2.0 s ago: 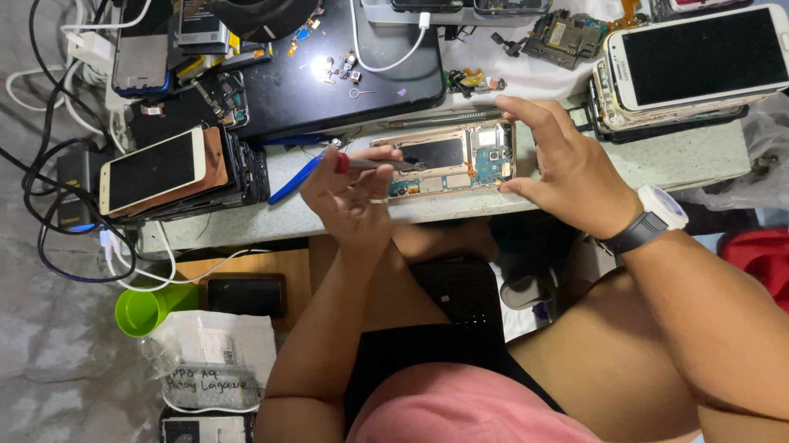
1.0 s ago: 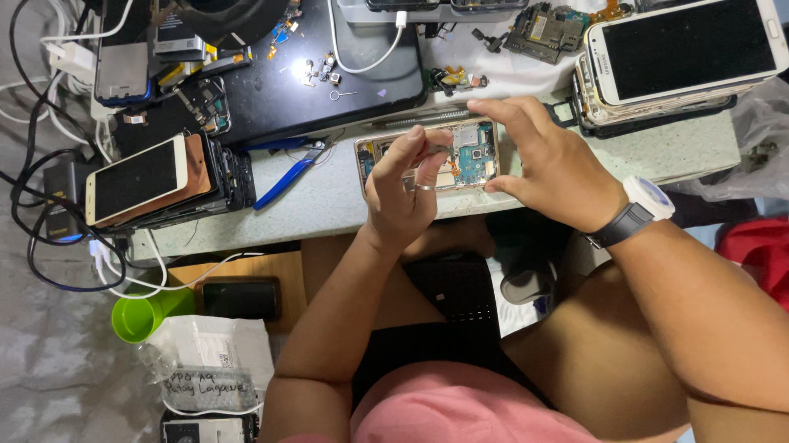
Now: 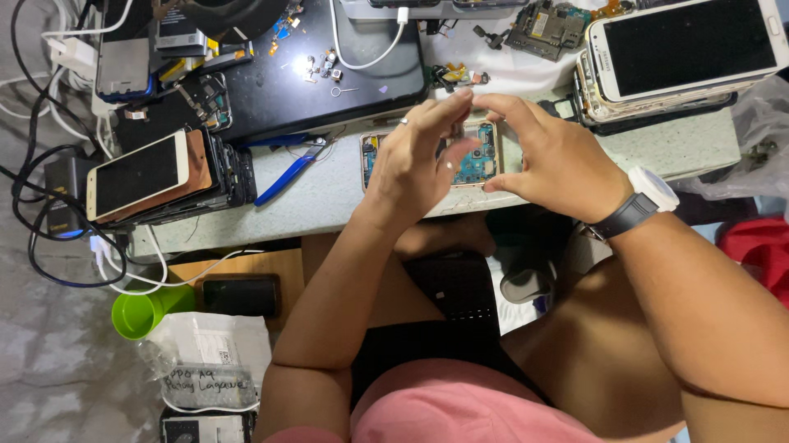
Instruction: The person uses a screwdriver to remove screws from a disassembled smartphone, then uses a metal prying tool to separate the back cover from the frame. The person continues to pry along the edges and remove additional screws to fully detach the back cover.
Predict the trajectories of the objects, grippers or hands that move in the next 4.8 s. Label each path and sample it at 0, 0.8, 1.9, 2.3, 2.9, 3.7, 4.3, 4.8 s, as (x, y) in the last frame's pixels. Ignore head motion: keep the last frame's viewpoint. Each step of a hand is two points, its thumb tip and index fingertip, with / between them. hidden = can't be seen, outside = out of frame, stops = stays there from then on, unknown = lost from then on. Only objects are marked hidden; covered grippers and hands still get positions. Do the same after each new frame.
red-capped precision screwdriver: (459, 123) (373, 148) (328, 163) (314, 159) (328, 151) (330, 157) (325, 162) (317, 161)
left hand: (473, 142)/(463, 91) (391, 155)/(343, 123) (347, 167)/(293, 141) (333, 162)/(269, 136) (346, 157)/(288, 125) (348, 164)/(289, 131) (340, 167)/(279, 140) (329, 164)/(268, 143)
right hand: (485, 192)/(478, 102) (487, 188)/(476, 101) (492, 186)/(481, 98) (495, 187)/(481, 97) (510, 183)/(495, 101) (403, 192)/(410, 178) (388, 184)/(412, 170) (384, 168)/(409, 172)

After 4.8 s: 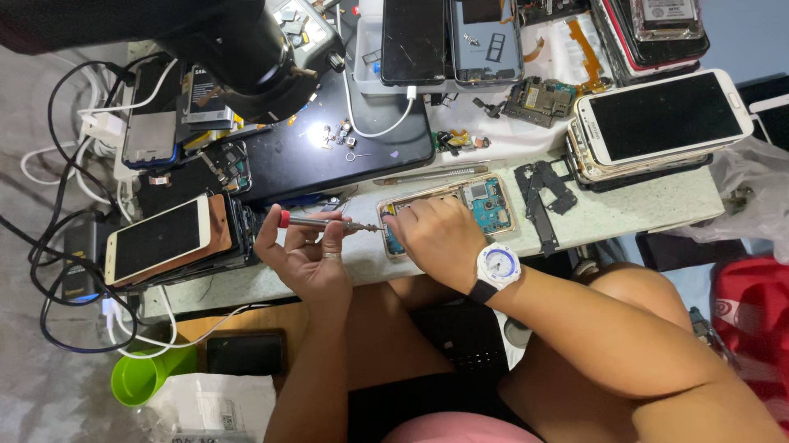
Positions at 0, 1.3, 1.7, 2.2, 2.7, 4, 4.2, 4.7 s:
disassembled gold smartphone with blue circuit board: (446, 215) (436, 215) (432, 218) (432, 215) (433, 217) (428, 220) (426, 219) (432, 215)
right hand: (387, 226)/(410, 229) (415, 254)/(417, 240) (414, 255)/(419, 250) (421, 261)/(414, 252) (418, 259)/(414, 251) (412, 255)/(406, 248) (441, 223)/(439, 214) (493, 242)/(478, 178)

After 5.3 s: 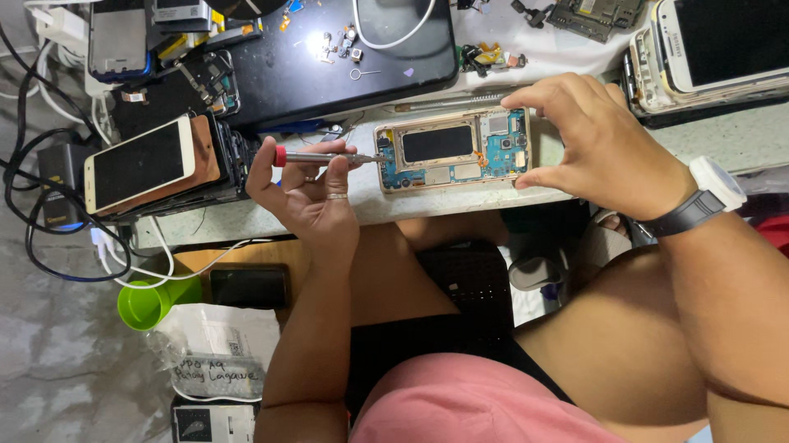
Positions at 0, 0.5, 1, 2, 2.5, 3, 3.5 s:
small orange flex cable: (482, 160) (482, 160) (477, 162) (570, 104) (630, 66) hidden hidden
right hand: (520, 188)/(512, 106) (518, 189)/(507, 115) (492, 181)/(481, 156) (546, 100)/(553, 95) (651, 95)/(652, 90) (548, 165)/(545, 113) (523, 184)/(510, 117)

